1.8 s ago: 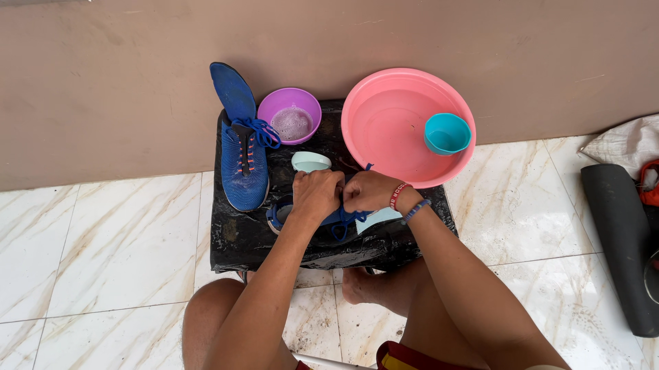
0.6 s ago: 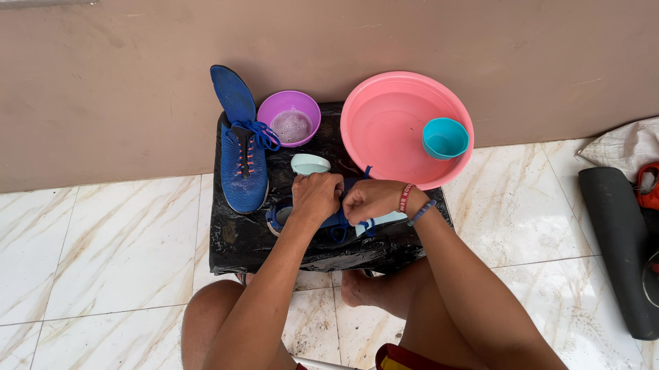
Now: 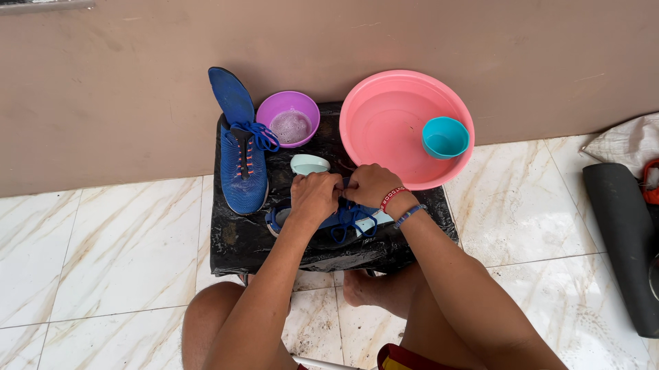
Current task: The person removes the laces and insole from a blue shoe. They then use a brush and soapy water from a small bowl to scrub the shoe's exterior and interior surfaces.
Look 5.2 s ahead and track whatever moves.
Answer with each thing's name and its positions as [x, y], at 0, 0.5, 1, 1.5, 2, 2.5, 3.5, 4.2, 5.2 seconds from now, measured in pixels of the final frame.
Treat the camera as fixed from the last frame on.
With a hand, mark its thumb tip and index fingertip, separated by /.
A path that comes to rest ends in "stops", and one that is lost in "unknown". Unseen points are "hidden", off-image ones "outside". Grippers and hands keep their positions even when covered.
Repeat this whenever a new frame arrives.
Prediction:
blue shoelace: [350, 214] [350, 219] [355, 209] [358, 195] [358, 195] [350, 215] [350, 218] [353, 211] [355, 214]
left hand: [334, 188]/[335, 194] [337, 190]/[335, 193] [338, 189]/[336, 192] [338, 195]/[339, 190] [339, 195]/[340, 187] [333, 201]/[332, 196] [339, 218]/[339, 213] [326, 206]/[339, 183] [331, 209]/[337, 193]
right hand: [346, 192]/[352, 194] [346, 213]/[356, 219] [365, 201]/[366, 202] [368, 149]/[369, 161] [368, 144]/[368, 154] [351, 198]/[361, 190] [347, 203]/[353, 204] [349, 184]/[350, 190] [356, 207]/[352, 201]

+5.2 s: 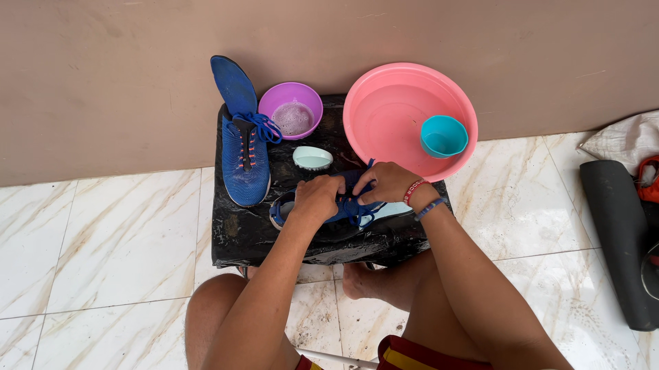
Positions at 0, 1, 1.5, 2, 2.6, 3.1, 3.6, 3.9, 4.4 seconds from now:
blue shoelace: [357, 207] [366, 186] [362, 183] [364, 183] [375, 173] [373, 168] [359, 177] stops
left hand: [333, 202]/[339, 185] [357, 187]/[359, 184] [349, 177]/[351, 167] [350, 198]/[353, 180] [346, 200]/[354, 185] [354, 190]/[357, 183] [350, 190]/[352, 186] [349, 199]/[350, 193] [346, 202]/[349, 202]
right hand: [359, 199]/[355, 194] [362, 149]/[358, 148] [357, 187]/[358, 182] [362, 189]/[364, 189] [396, 125]/[396, 128] [410, 113]/[408, 117] [360, 183]/[357, 181] [363, 182]/[366, 182] [365, 186]/[369, 191]

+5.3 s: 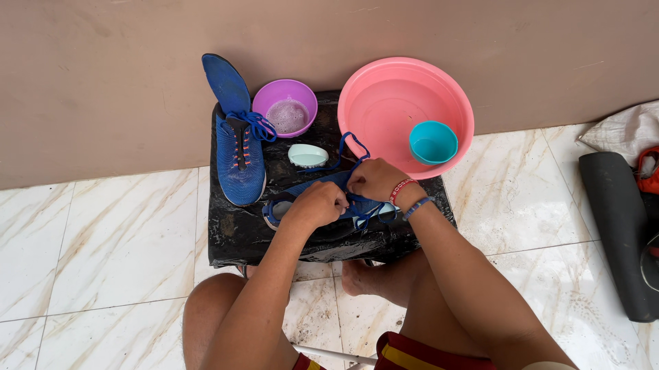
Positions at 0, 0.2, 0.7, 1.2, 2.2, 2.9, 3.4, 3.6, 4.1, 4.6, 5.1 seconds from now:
blue shoelace: [352, 170] [351, 165] [350, 165] [355, 172] [373, 153] [349, 167] [357, 156] [379, 130] [470, 120] [394, 137] [313, 155]
left hand: [342, 209]/[345, 206] [341, 212]/[345, 206] [339, 206]/[336, 196] [334, 205]/[331, 180] [375, 175]/[373, 176] [343, 168]/[348, 158] [337, 204]/[333, 182] [338, 203]/[333, 176] [342, 208]/[336, 168] [369, 161]/[378, 166] [285, 138]/[295, 113]
right hand: [351, 187]/[350, 186] [351, 186]/[354, 186] [346, 197]/[355, 194] [346, 170]/[351, 165] [385, 118]/[390, 113] [349, 177]/[368, 185] [358, 159]/[360, 172] [378, 129]/[373, 143] [480, 111]/[459, 116] [390, 130]/[378, 140] [357, 152]/[356, 148]

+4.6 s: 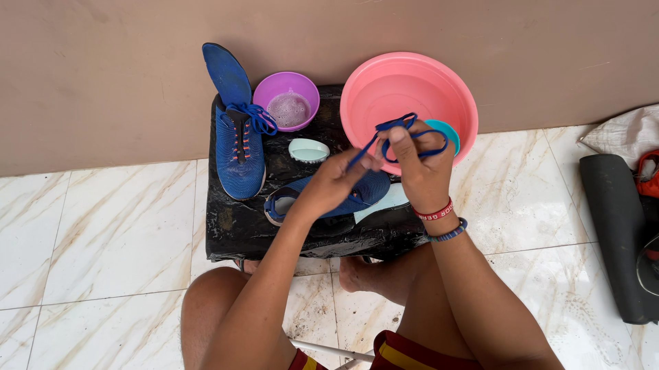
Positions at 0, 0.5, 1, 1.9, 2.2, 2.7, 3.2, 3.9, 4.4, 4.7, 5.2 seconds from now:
blue shoelace: [399, 134] [316, 150] [299, 150] [332, 145] [291, 122] [278, 142] [295, 164] [300, 173] [300, 169] [303, 159] [297, 164]
blue insole with orange logo and pale underside: [376, 205] [376, 205] [376, 205] [376, 205] [376, 205] [376, 205] [376, 205] [371, 209] [373, 214] [377, 197] [365, 155]
left hand: [373, 158]/[381, 163] [288, 132]/[299, 107] [276, 134]/[292, 111] [332, 159]/[333, 141] [287, 138]/[294, 137] [270, 148]/[280, 148] [288, 163]/[296, 149] [294, 173]/[296, 160] [295, 173]/[309, 159] [301, 161]/[316, 151] [312, 141]/[318, 137]
right hand: [397, 127]/[383, 137] [360, 148]/[359, 144] [318, 169]/[317, 168] [336, 146]/[336, 142] [341, 170]/[339, 151] [341, 173]/[334, 163] [377, 209]/[381, 203] [385, 223]/[388, 200] [385, 213]/[388, 203] [400, 168]/[392, 167] [418, 134]/[404, 130]

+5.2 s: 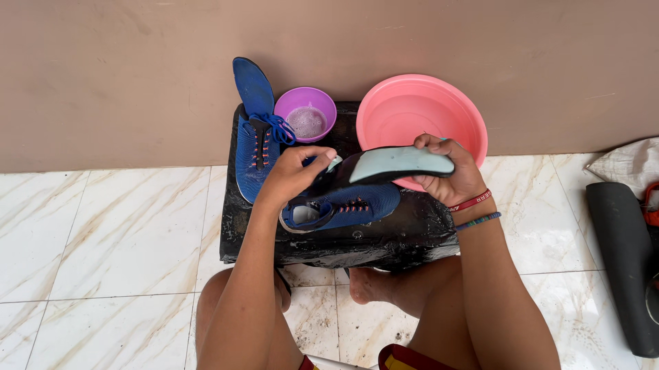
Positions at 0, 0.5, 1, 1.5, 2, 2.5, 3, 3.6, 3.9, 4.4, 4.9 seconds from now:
blue shoelace: [317, 171] [331, 172] [311, 170] [307, 162] [303, 153] [294, 151] [285, 164] [275, 179] [270, 187] hidden hidden
blue insole with orange logo and pale underside: [381, 166] [367, 156] [338, 132] [333, 129] [338, 122] [328, 116] [297, 101] [293, 114] [297, 124] [237, 110] [272, 110]
left hand: [334, 150]/[338, 147] [351, 188]/[350, 154] [327, 140]/[330, 134] [327, 137]/[322, 119] [291, 123]/[305, 128] [285, 116]/[300, 119] [297, 130]/[295, 116] [273, 135]/[280, 123] [273, 143]/[279, 133] [237, 130]/[235, 119] [264, 130]/[258, 120]
right hand: [432, 149]/[419, 145] [398, 143]/[395, 143] [376, 146]/[375, 139] [368, 155]/[366, 151] [367, 156]/[366, 152] [357, 155]/[357, 151] [339, 149]/[337, 132] [345, 135]/[344, 110] [348, 156]/[341, 141] [329, 192]/[321, 185] [290, 122]/[291, 113]

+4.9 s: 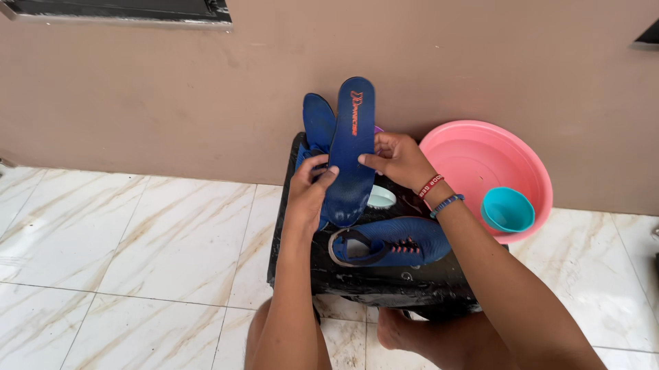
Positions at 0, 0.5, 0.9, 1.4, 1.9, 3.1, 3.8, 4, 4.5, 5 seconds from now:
blue insole with orange logo and pale underside: [351, 151] [343, 78] [318, 99] [315, 101] [320, 108] stops
left hand: [336, 167]/[330, 157] [303, 157]/[304, 155] [311, 167]/[307, 143] [317, 161]/[313, 157] [319, 159]/[314, 155] [361, 197]/[358, 201] [353, 240]/[352, 239] [360, 230]/[357, 235] [381, 223]/[374, 237] [374, 237]/[368, 222]
right hand: [360, 161]/[362, 153] [353, 93]/[351, 89] [335, 103]/[330, 95] [335, 106]/[329, 99] [331, 127]/[335, 131] [423, 232]/[416, 219] [382, 256]/[389, 256] [402, 244]/[407, 252] [383, 251]/[383, 251] [405, 213]/[399, 205]

